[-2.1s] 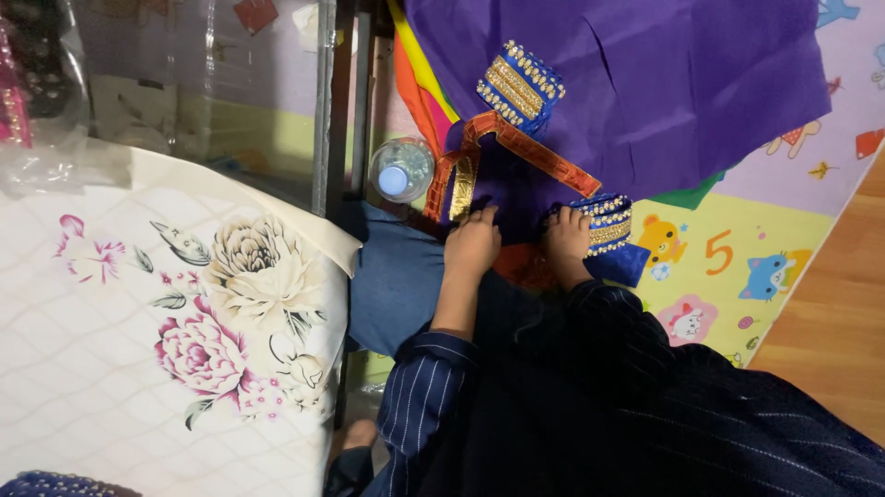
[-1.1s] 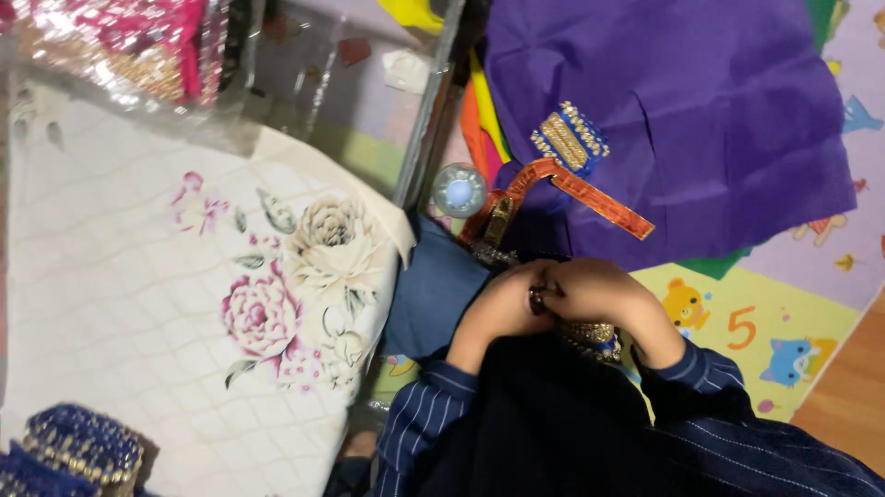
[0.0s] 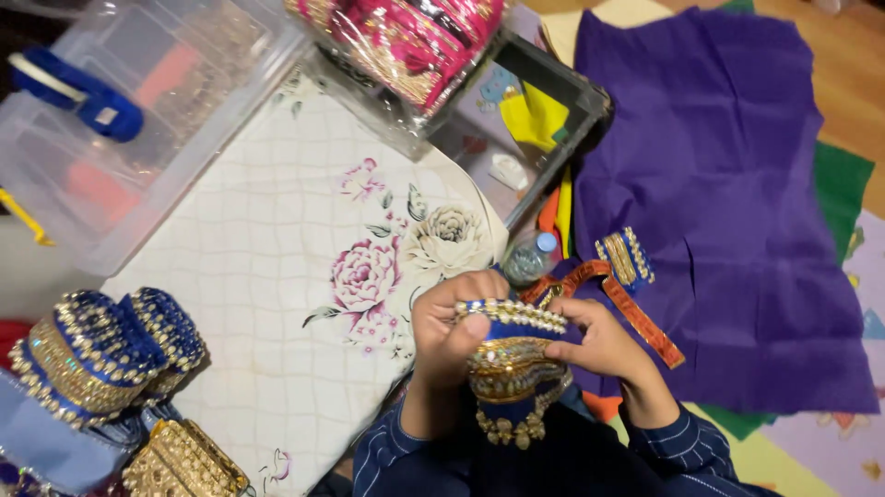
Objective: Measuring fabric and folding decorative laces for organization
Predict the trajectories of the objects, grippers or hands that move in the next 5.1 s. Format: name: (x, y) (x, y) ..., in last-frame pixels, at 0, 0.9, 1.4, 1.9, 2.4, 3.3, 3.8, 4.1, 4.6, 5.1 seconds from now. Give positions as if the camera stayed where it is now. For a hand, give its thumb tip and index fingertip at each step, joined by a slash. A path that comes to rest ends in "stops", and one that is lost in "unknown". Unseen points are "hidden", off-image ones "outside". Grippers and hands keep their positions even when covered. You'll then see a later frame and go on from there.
long blue lace with gold beaded trim: (514, 362) (410, 291) (406, 193) (393, 218) (415, 254) (349, 266) (398, 271) (365, 207) (342, 258) (382, 250)
left hand: (492, 317)/(480, 328) (384, 282)/(401, 232) (492, 263)/(495, 270) (404, 223)/(410, 218) (368, 269)/(380, 232) (374, 273)/(377, 262) (338, 280)/(341, 269) (368, 277)/(364, 258) (383, 260)/(357, 245) (358, 266)/(347, 262)
right hand: (536, 352)/(546, 333) (438, 261)/(434, 260) (396, 128)/(415, 145) (461, 261)/(453, 189) (416, 211)/(428, 193) (329, 237)/(347, 235) (523, 277)/(529, 272) (434, 132)/(482, 129) (310, 241)/(298, 212) (421, 265)/(416, 224)

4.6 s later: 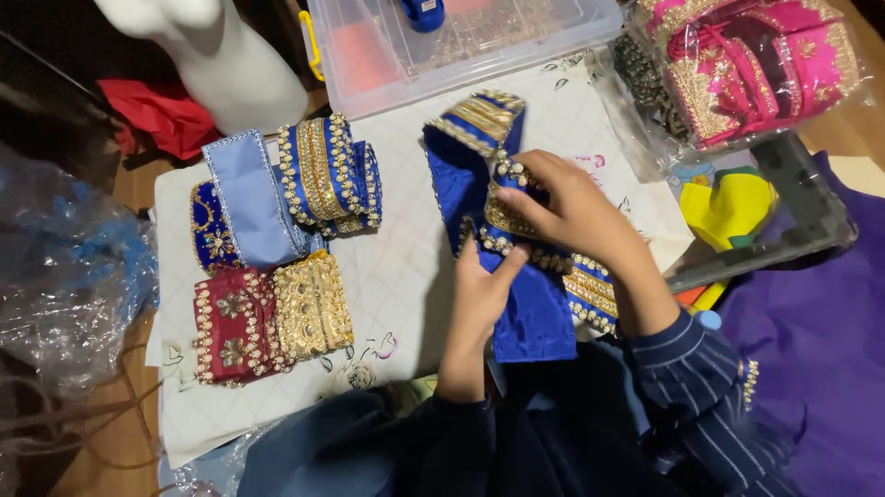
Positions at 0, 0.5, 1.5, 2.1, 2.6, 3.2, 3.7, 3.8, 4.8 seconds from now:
long blue lace with gold beaded trim: (505, 228) (524, 241) (510, 232) (513, 228) (508, 249) (488, 264) (486, 263) (488, 263) (490, 283)
left hand: (533, 251)/(510, 223) (504, 243)/(489, 233) (508, 248)/(501, 240) (508, 252)/(488, 232) (497, 262)/(489, 244) (453, 277)/(471, 267) (490, 288)/(479, 261) (496, 298)/(481, 267) (482, 291)/(482, 283)
right hand: (505, 196)/(507, 164) (548, 275)/(559, 237) (537, 198)/(553, 164) (541, 279)/(519, 236) (519, 306)/(565, 326) (502, 293)/(514, 304) (505, 282)/(511, 292) (509, 281)/(512, 290) (503, 300)/(503, 300)

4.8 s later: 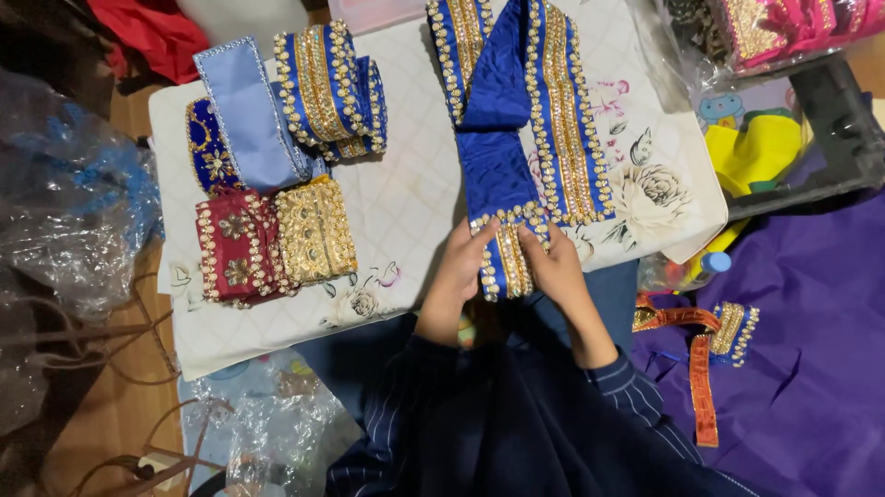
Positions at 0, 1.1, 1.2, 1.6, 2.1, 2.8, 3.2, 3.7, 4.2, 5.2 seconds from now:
long blue lace with gold beaded trim: (506, 214) (518, 233) (517, 236) (521, 235) (528, 226) (524, 246) (524, 250) (525, 267) (524, 227) (506, 226)
left hand: (497, 222)/(497, 214) (500, 234)/(498, 227) (503, 234)/(504, 229) (516, 234)/(504, 216) (528, 239)/(501, 208) (508, 241)/(503, 222) (506, 245)/(501, 227) (498, 251)/(491, 230) (501, 256)/(491, 220) (491, 243)/(477, 224)
right hand: (520, 231)/(518, 232) (549, 234)/(542, 247) (547, 238)/(541, 252) (553, 237)/(544, 251) (557, 231)/(552, 243) (572, 239)/(552, 246) (557, 248)/(531, 251) (537, 273)/(533, 263) (542, 250)/(552, 261) (524, 236)/(541, 227)

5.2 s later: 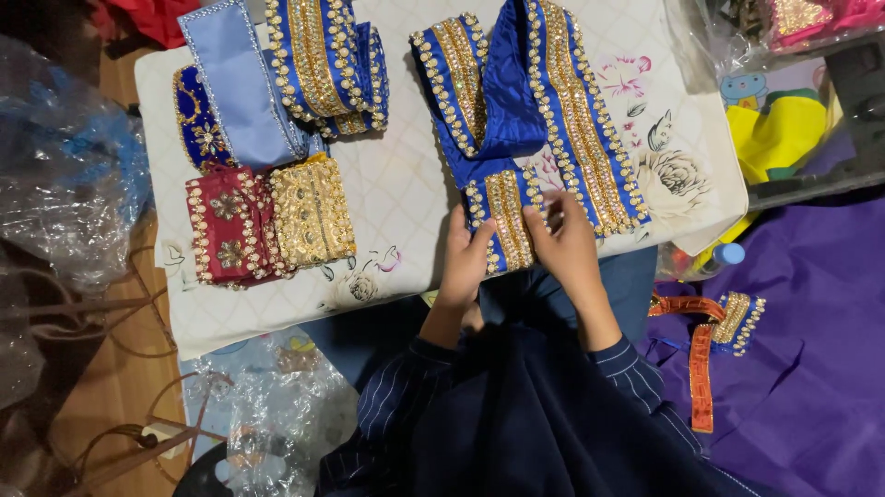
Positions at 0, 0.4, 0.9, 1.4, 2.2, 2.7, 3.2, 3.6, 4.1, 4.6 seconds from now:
long blue lace with gold beaded trim: (506, 200) (502, 207) (502, 221) (494, 230) (491, 220) (495, 240) (513, 186) (498, 189) (494, 204) (495, 212)
left hand: (490, 218)/(475, 197) (497, 219)/(483, 201) (487, 211)/(485, 195) (484, 232)/(483, 203) (478, 208)/(481, 200) (469, 204)/(480, 214) (456, 188)/(483, 179) (495, 211)/(469, 178) (483, 209)/(477, 195) (486, 197)/(460, 177)
right hand: (525, 212)/(543, 202) (521, 189)/(526, 215) (531, 178)/(513, 194) (536, 134)/(525, 137) (526, 233)/(504, 214) (514, 242)/(512, 233) (533, 215)/(545, 236) (521, 218)/(527, 232) (508, 196)/(514, 195) (515, 176)/(511, 200)

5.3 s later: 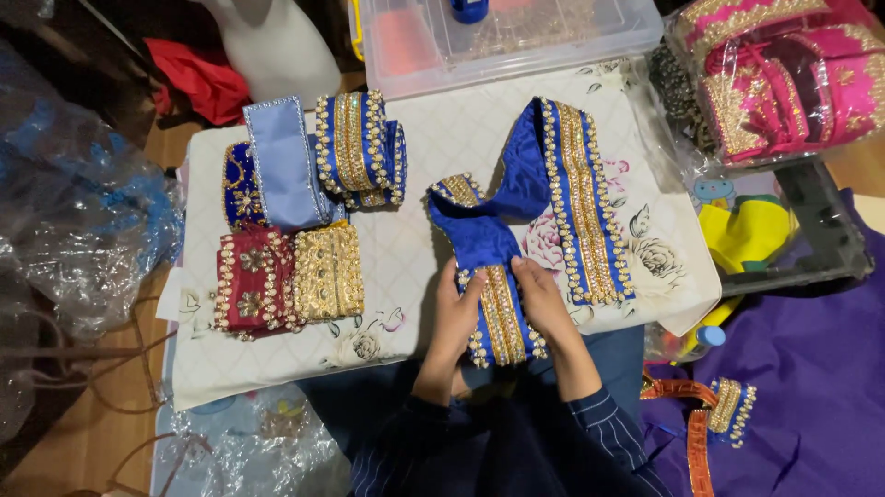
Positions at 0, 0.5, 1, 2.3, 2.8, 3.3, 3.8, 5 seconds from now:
long blue lace with gold beaded trim: (495, 290) (492, 285) (494, 287) (492, 307) (510, 309) (499, 275) (483, 279) (498, 288)
left hand: (490, 273)/(470, 252) (482, 274)/(465, 261) (465, 264)/(466, 267) (477, 282)/(469, 269) (465, 276)/(476, 292) (459, 271)/(467, 261) (488, 297)/(464, 266) (485, 290)/(452, 251)
right hand: (514, 256)/(504, 272) (514, 268)/(509, 289) (512, 263)/(507, 282) (500, 302)/(500, 281) (535, 341)/(535, 326) (503, 312)/(506, 317) (507, 298)/(496, 287) (516, 285)/(527, 246)

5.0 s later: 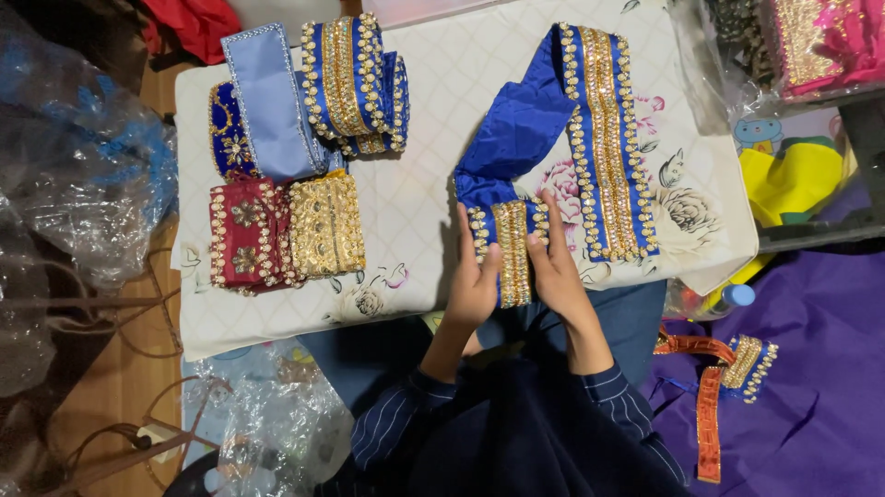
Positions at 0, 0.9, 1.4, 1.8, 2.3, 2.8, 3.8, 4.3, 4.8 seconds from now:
long blue lace with gold beaded trim: (509, 237) (493, 257) (493, 270) (495, 279) (518, 264) (519, 232) (526, 258) (518, 264) (523, 273)
left hand: (494, 239)/(459, 196) (478, 235)/(462, 212) (495, 231)/(487, 222) (470, 220)/(491, 228) (476, 220)/(486, 201) (471, 238)/(488, 206) (520, 251)/(504, 233) (510, 232)/(501, 238) (513, 247)/(501, 229)
right hand: (529, 235)/(543, 190) (542, 241)/(532, 199) (531, 261)/(507, 252) (514, 273)/(515, 260) (513, 274)/(533, 262) (525, 261)/(534, 268) (545, 232)/(547, 228) (527, 235)/(536, 229) (541, 227)/(547, 226)

